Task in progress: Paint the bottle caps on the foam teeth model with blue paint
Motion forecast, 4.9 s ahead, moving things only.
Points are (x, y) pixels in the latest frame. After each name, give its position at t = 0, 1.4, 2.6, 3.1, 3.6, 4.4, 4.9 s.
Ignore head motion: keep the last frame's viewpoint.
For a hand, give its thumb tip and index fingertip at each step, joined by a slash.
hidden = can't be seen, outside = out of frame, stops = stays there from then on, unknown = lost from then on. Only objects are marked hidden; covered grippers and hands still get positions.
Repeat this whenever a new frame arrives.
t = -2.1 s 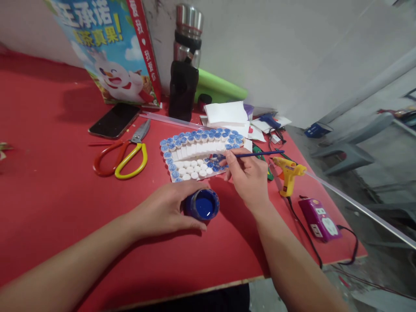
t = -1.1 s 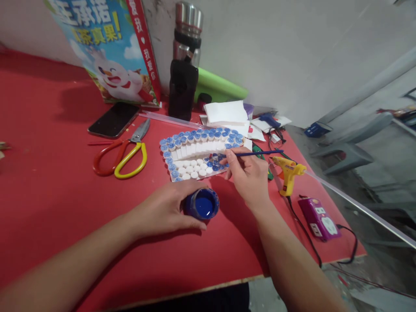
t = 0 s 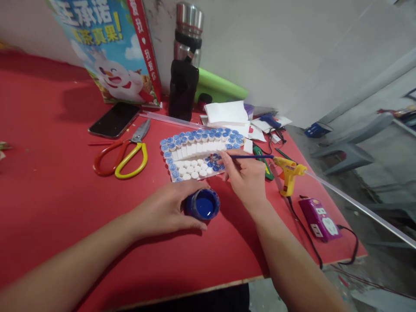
thin blue paintbrush: (242, 157) (239, 159) (242, 157) (240, 157) (242, 158) (235, 151) (233, 152)
right hand: (223, 153)/(220, 163) (219, 156)/(215, 161) (222, 155)/(217, 161) (221, 156)/(217, 162) (222, 154)/(219, 160) (213, 151)/(213, 159) (213, 151)/(212, 158)

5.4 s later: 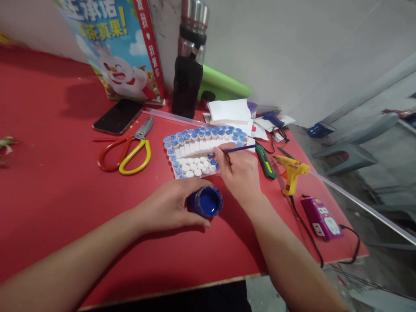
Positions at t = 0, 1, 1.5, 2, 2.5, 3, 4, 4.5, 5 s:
thin blue paintbrush: (234, 150) (234, 151) (240, 150) (241, 151) (250, 150) (244, 151) (240, 152) (234, 151) (236, 150)
right hand: (217, 149)/(215, 156) (217, 149)/(215, 157) (220, 150)/(218, 158) (221, 151)/(219, 160) (228, 149)/(226, 157) (225, 150)/(224, 160) (220, 150)/(217, 158) (217, 149)/(215, 158) (216, 149)/(215, 157)

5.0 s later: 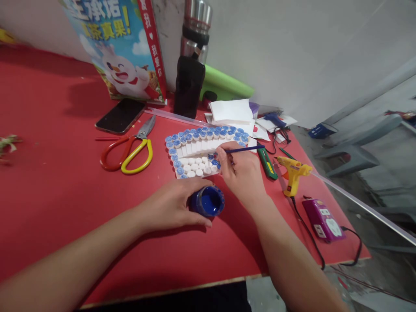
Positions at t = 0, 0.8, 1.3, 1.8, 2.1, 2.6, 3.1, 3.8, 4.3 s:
thin blue paintbrush: (238, 150) (235, 157) (236, 156) (239, 157) (240, 157) (245, 154) (243, 155) (245, 154) (246, 153)
right hand: (218, 148)/(217, 157) (218, 156)/(217, 160) (219, 155)/(217, 160) (221, 156)/(219, 159) (223, 155)/(221, 159) (226, 154)/(224, 157) (224, 154)/(222, 157) (227, 154)/(225, 159) (227, 155)/(226, 159)

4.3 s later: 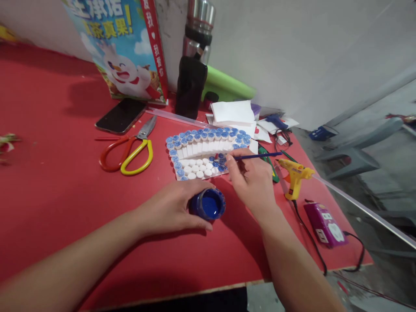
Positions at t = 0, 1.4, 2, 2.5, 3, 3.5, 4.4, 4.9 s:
thin blue paintbrush: (249, 156) (249, 157) (261, 155) (264, 155) (268, 154) (269, 154) (279, 154) (277, 155)
left hand: (216, 232)/(218, 199) (214, 233)/(217, 196) (214, 233)/(217, 199) (210, 230)/(214, 186) (209, 206)/(207, 174) (208, 159)/(217, 157) (168, 136)/(158, 141) (197, 151)/(197, 157)
right hand: (229, 157)/(228, 161) (229, 157)/(228, 160) (239, 155)/(235, 161) (242, 155)/(238, 160) (243, 153)/(240, 160) (244, 154)/(240, 160) (251, 151)/(247, 159) (249, 152)/(245, 159)

